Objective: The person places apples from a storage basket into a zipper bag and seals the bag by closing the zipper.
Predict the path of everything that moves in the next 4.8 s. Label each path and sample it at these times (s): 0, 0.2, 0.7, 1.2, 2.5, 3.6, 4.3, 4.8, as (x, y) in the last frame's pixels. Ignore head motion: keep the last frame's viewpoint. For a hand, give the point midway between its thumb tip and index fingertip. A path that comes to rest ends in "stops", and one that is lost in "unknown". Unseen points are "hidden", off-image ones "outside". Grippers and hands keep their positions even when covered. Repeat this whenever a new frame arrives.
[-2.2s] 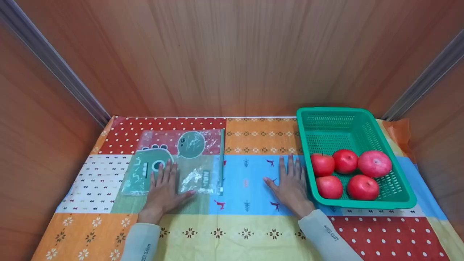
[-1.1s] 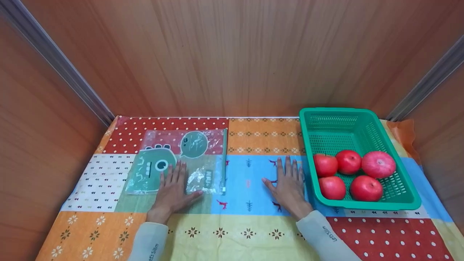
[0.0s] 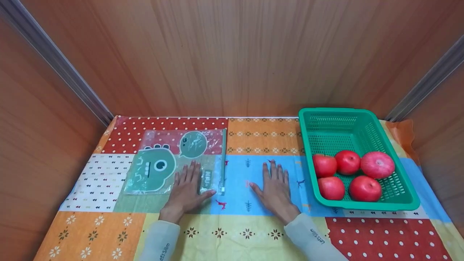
clear dinosaur zipper bag: (178, 162) (178, 162) (178, 162) (178, 162) (178, 162) (187, 162) (199, 163) (203, 164)
left hand: (203, 178) (206, 177) (214, 173) (218, 171) (216, 172) (221, 176) (232, 179) (236, 180)

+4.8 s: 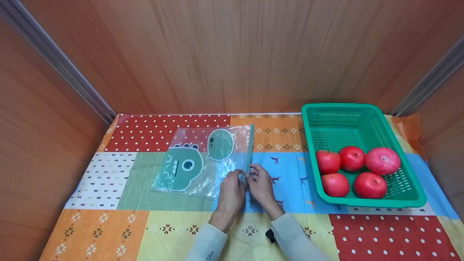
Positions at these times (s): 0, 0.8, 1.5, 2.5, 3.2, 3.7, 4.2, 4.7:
clear dinosaur zipper bag: (206, 161) (210, 161) (212, 160) stops
left hand: (239, 177) (235, 172) (234, 169) (230, 165) (231, 163) (235, 166) stops
right hand: (244, 170) (249, 172) (251, 173) (254, 173) (255, 173) (256, 170) (262, 166) (266, 169)

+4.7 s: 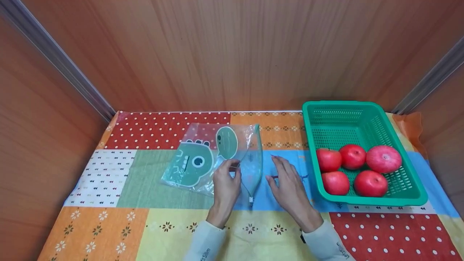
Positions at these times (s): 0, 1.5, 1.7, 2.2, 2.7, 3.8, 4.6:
right hand: (266, 167) (302, 167) (311, 167) (328, 171) (332, 177) (333, 187) (333, 182)

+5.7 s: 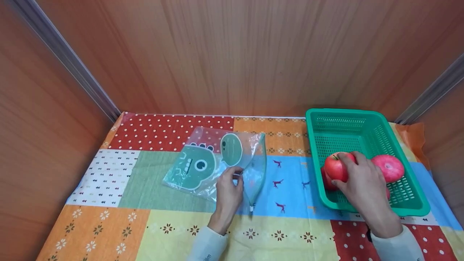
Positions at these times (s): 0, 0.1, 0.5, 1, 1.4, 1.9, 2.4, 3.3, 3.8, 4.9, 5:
red apple: (339, 167) (337, 165) (325, 163) (309, 167) (296, 173) (282, 177) (272, 179) (258, 176) (255, 172) (248, 168) (248, 168)
right hand: (333, 170) (331, 169) (318, 168) (303, 173) (289, 180) (276, 183) (266, 185) (251, 179) (247, 175) (240, 169) (240, 168)

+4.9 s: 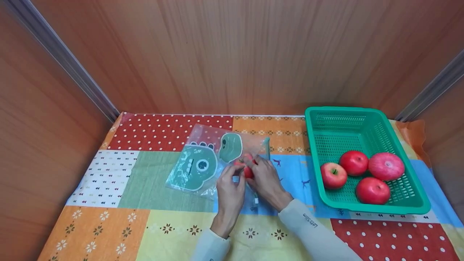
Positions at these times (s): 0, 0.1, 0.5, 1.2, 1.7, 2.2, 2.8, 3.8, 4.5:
right hand: (240, 168) (240, 168) (243, 170) (262, 175) (281, 173) (306, 171) (333, 173) (333, 181) (330, 179)

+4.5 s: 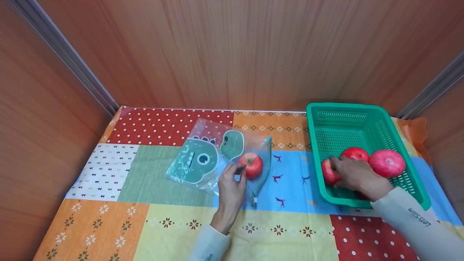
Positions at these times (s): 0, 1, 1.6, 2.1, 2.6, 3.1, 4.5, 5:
red apple: (334, 172) (334, 172) (341, 166) (337, 164) (326, 162) (303, 172) (274, 176) (272, 174)
right hand: (330, 175) (328, 178) (336, 169) (332, 167) (321, 166) (298, 175) (267, 179) (265, 175)

